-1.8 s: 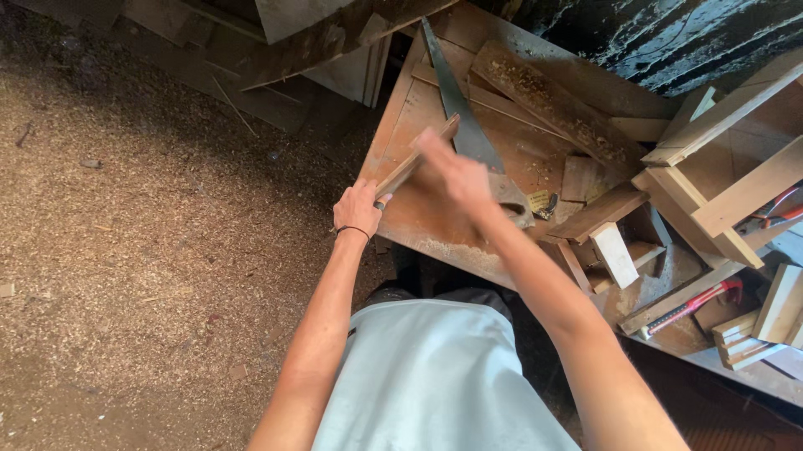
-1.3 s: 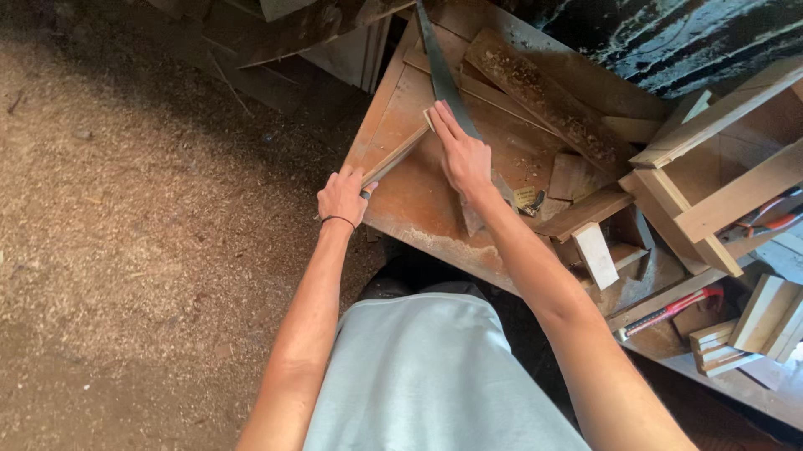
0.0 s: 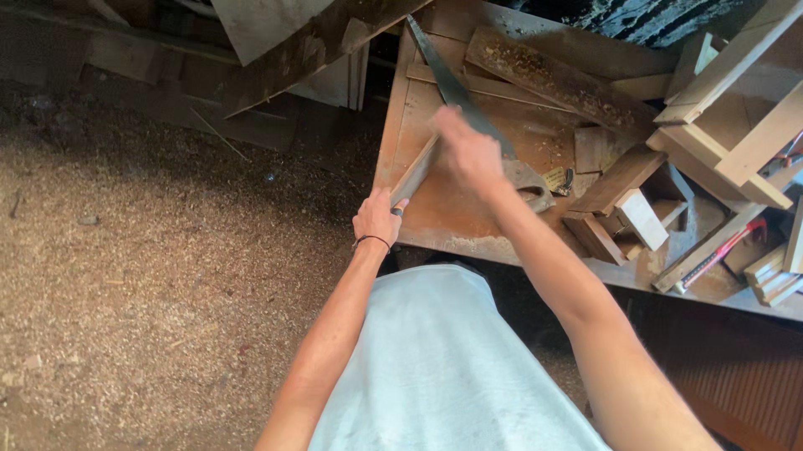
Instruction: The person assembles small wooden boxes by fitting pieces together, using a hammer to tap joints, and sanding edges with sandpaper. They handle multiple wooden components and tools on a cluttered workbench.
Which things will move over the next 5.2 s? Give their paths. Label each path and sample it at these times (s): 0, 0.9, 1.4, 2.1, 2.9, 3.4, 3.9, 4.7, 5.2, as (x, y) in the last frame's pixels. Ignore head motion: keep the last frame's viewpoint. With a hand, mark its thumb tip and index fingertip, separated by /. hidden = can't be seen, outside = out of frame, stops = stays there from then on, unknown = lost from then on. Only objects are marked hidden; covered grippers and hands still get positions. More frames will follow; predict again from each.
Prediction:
thin wooden plank: (409, 183) (396, 162) (394, 161) (392, 165) (400, 159) (403, 152) (404, 153) (402, 153) (391, 168)
small piece of sandpaper: (442, 119) (424, 168) (385, 167) (405, 129) (376, 180) (378, 175) (376, 178) (376, 171) (432, 102)
left hand: (405, 202)/(388, 197) (385, 206)/(369, 168) (376, 198)/(377, 183) (375, 198)/(379, 179) (380, 201)/(377, 190) (377, 198)/(378, 187) (377, 200)/(377, 188) (377, 200)/(377, 189) (377, 197)/(379, 180)
right hand: (451, 152)/(432, 123) (439, 196)/(424, 164) (413, 197)/(386, 164) (431, 159)/(401, 125) (412, 200)/(374, 174) (417, 200)/(378, 176) (416, 187)/(377, 169) (422, 187)/(375, 168) (453, 132)/(433, 95)

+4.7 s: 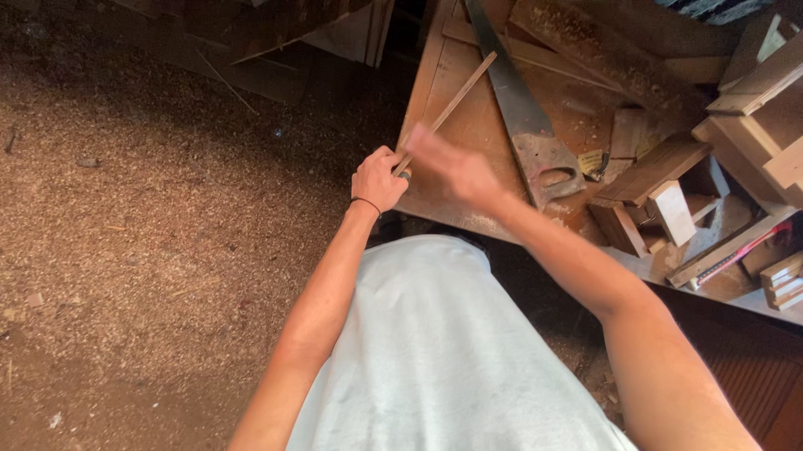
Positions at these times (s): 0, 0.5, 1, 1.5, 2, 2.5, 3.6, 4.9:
thin wooden plank: (437, 125) (424, 140) (433, 127) (434, 128) (430, 132) (432, 129) (431, 126) (432, 114)
small piece of sandpaper: (410, 142) (481, 72) (456, 84) (463, 79) (457, 93) (457, 91) (449, 97) (472, 141)
left hand: (403, 173)/(405, 161) (405, 169)/(409, 151) (407, 167)/(410, 149) (405, 168)/(409, 149) (404, 172)/(410, 155) (403, 173)/(408, 154) (401, 117)/(400, 103) (412, 112)/(400, 69)
right hand: (456, 165)/(411, 137) (497, 108)/(485, 64) (485, 114)/(462, 72) (492, 121)/(466, 72) (477, 133)/(455, 83) (477, 130)/(458, 81) (459, 136)/(454, 85) (485, 183)/(479, 136)

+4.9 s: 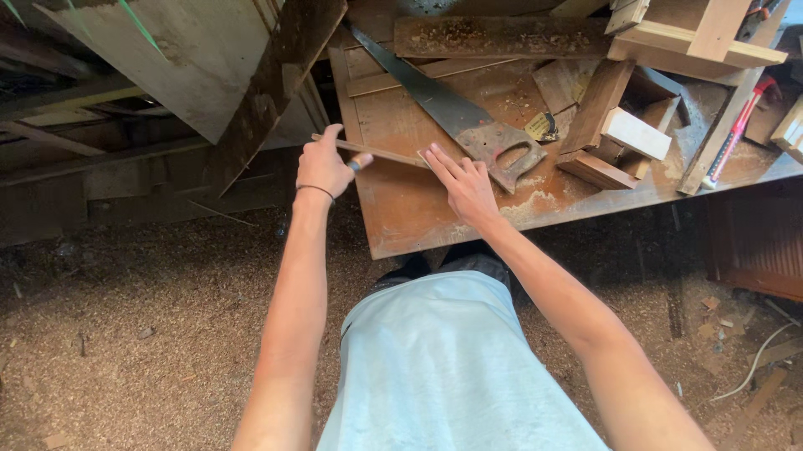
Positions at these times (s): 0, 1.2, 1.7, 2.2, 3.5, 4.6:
thin wooden plank: (383, 154) (406, 170) (405, 170) (407, 171) (415, 172) (411, 181)
small piece of sandpaper: (427, 158) (424, 159) (411, 160) (480, 136) (478, 147) (481, 155)
left hand: (365, 162)/(339, 134) (397, 175)/(387, 164) (390, 181)/(388, 168) (397, 181)/(390, 177) (398, 187)/(392, 176) (400, 190)/(391, 184)
right hand: (457, 185)/(429, 152) (448, 193)/(433, 154) (436, 188)/(417, 153) (476, 163)/(464, 121) (476, 175)/(469, 135) (481, 177)/(466, 145)

